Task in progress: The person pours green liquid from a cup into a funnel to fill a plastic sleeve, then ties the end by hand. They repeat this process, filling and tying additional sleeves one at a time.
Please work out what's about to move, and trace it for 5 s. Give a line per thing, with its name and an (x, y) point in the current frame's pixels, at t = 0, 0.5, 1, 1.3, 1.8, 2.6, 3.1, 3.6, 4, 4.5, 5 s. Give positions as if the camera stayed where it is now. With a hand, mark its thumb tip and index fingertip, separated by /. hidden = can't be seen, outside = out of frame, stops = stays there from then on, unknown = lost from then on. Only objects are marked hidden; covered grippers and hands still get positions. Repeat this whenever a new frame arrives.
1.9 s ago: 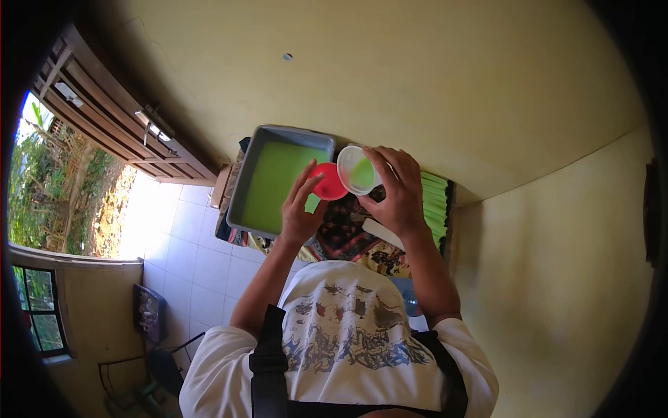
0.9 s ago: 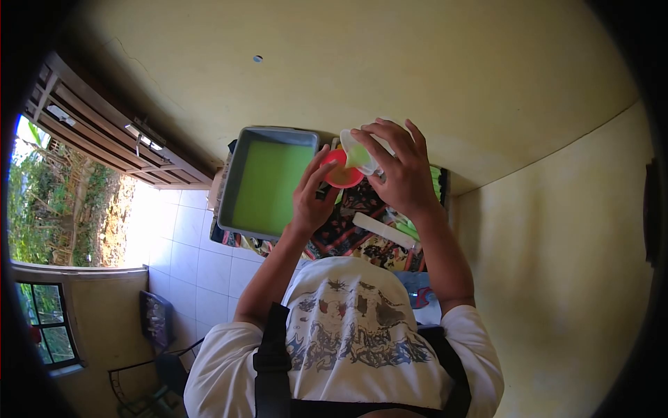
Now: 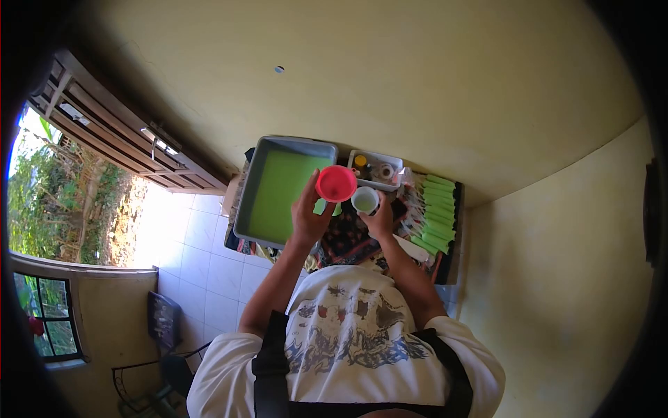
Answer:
red plastic funnel: (336, 184) (339, 193) (378, 196) (363, 209) stops
plastic sleeve of green liquid: (330, 208) (321, 215) (340, 221) (334, 213) (353, 220) (405, 222) (425, 227) (437, 251) (433, 252) (436, 239) (418, 230)
left hand: (334, 201)/(315, 170) (334, 210)/(317, 179) (342, 210)/(330, 184) (340, 209)/(337, 198) (354, 214)/(355, 192) (403, 223)/(409, 216) (423, 229)/(428, 220) (427, 234)/(437, 238) (414, 234)/(422, 237) (432, 242)/(426, 247) (411, 225)/(407, 234)
right hand: (358, 212)/(376, 190) (345, 218)/(371, 174) (367, 206)/(390, 183) (355, 216)/(374, 193) (357, 210)/(358, 205) (412, 215)/(407, 217) (446, 219)/(439, 219) (447, 258)/(441, 255) (448, 263)/(441, 262) (446, 231)/(442, 229) (421, 216)/(420, 214)

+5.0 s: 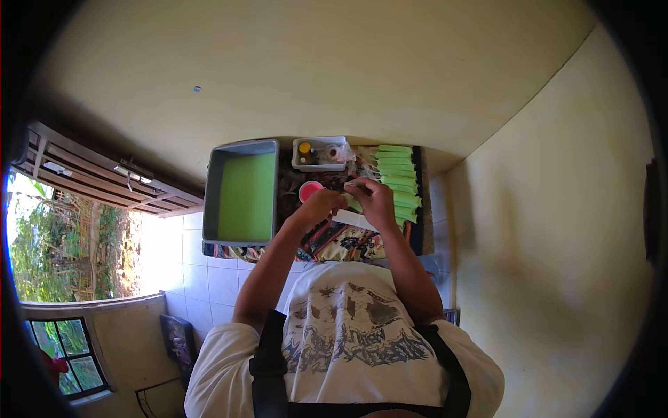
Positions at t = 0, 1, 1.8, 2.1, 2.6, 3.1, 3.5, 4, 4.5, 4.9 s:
plastic sleeve of green liquid: (352, 202) (305, 210) (297, 201) (294, 184) (338, 200) (358, 209) (351, 202) (341, 199) (334, 202) (332, 205)
left hand: (343, 198)/(343, 209) (304, 209)/(308, 208) (300, 201)/(303, 209) (301, 201)/(299, 200) (330, 204)/(336, 196) (351, 204)/(352, 198) (350, 204)/(350, 196) (334, 196)/(336, 198) (331, 200)/(334, 203) (328, 203)/(328, 198)
right hand: (348, 187)/(350, 185) (307, 201)/(308, 206) (303, 197)/(306, 197) (306, 202)/(309, 205) (340, 194)/(339, 196) (354, 208)/(356, 201) (355, 205)/(358, 198) (344, 201)/(347, 194) (339, 200)/(341, 197) (337, 202)/(335, 205)

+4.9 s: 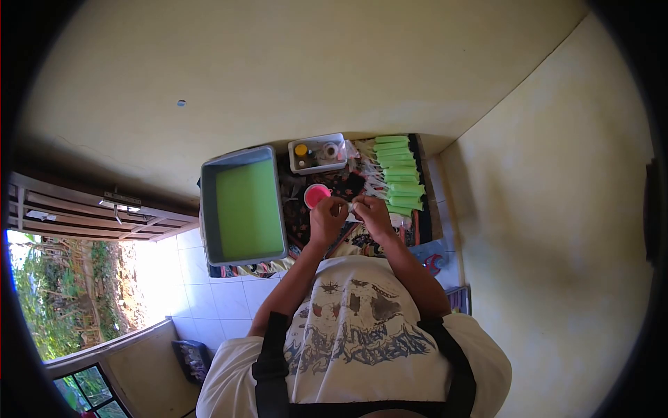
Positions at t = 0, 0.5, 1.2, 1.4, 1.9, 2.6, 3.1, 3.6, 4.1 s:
plastic sleeve of green liquid: (348, 208) (348, 213) (349, 213) (366, 207) (394, 182) hidden hidden hidden hidden
empty clear plastic sleeve: hidden hidden hidden hidden hidden (361, 213) (359, 217) (334, 215) (311, 208)
left hand: (343, 207)/(342, 202) (346, 213)/(344, 207) (351, 212)/(352, 206) (363, 213)/(363, 207) (376, 176)/(380, 177) (334, 217)/(335, 210) (316, 228)/(318, 222) (316, 225)/(318, 213) (308, 214)/(303, 204)
right hand: (352, 205)/(350, 208) (358, 202)/(356, 207) (354, 202)/(355, 201) (369, 200)/(370, 201) (397, 190)/(400, 179) (377, 201)/(375, 195) (340, 219)/(340, 217) (339, 214)/(339, 210) (312, 213)/(312, 201)

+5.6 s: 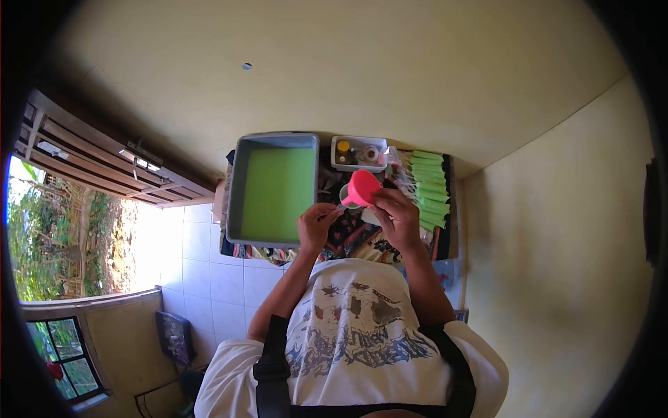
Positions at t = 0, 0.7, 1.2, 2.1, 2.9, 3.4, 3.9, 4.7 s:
red plastic funnel: (362, 188) (351, 197) (334, 195) (251, 207) (224, 215) (242, 209) (295, 191) (230, 214)
translucent plastic cup: (348, 196) hidden hidden (320, 178) (297, 188) (290, 178) (354, 156) (285, 194)
empty clear plastic sleeve: (340, 210) (336, 215) (332, 218) (270, 223) (226, 234) (244, 231) (290, 218) (240, 236)
left hand: (339, 212)/(334, 210) (346, 212)/(333, 195) (335, 211)/(323, 193) (265, 220)/(232, 207) (234, 227)/(203, 215) (252, 223)/(221, 207) (300, 208)/(272, 185) (238, 227)/(211, 214)
right hand: (370, 208)/(373, 200) (354, 215)/(356, 207) (350, 209)/(350, 187) (312, 189)/(323, 158) (286, 207)/(270, 187) (279, 198)/(292, 156) (339, 182)/(375, 127) (285, 207)/(276, 182)

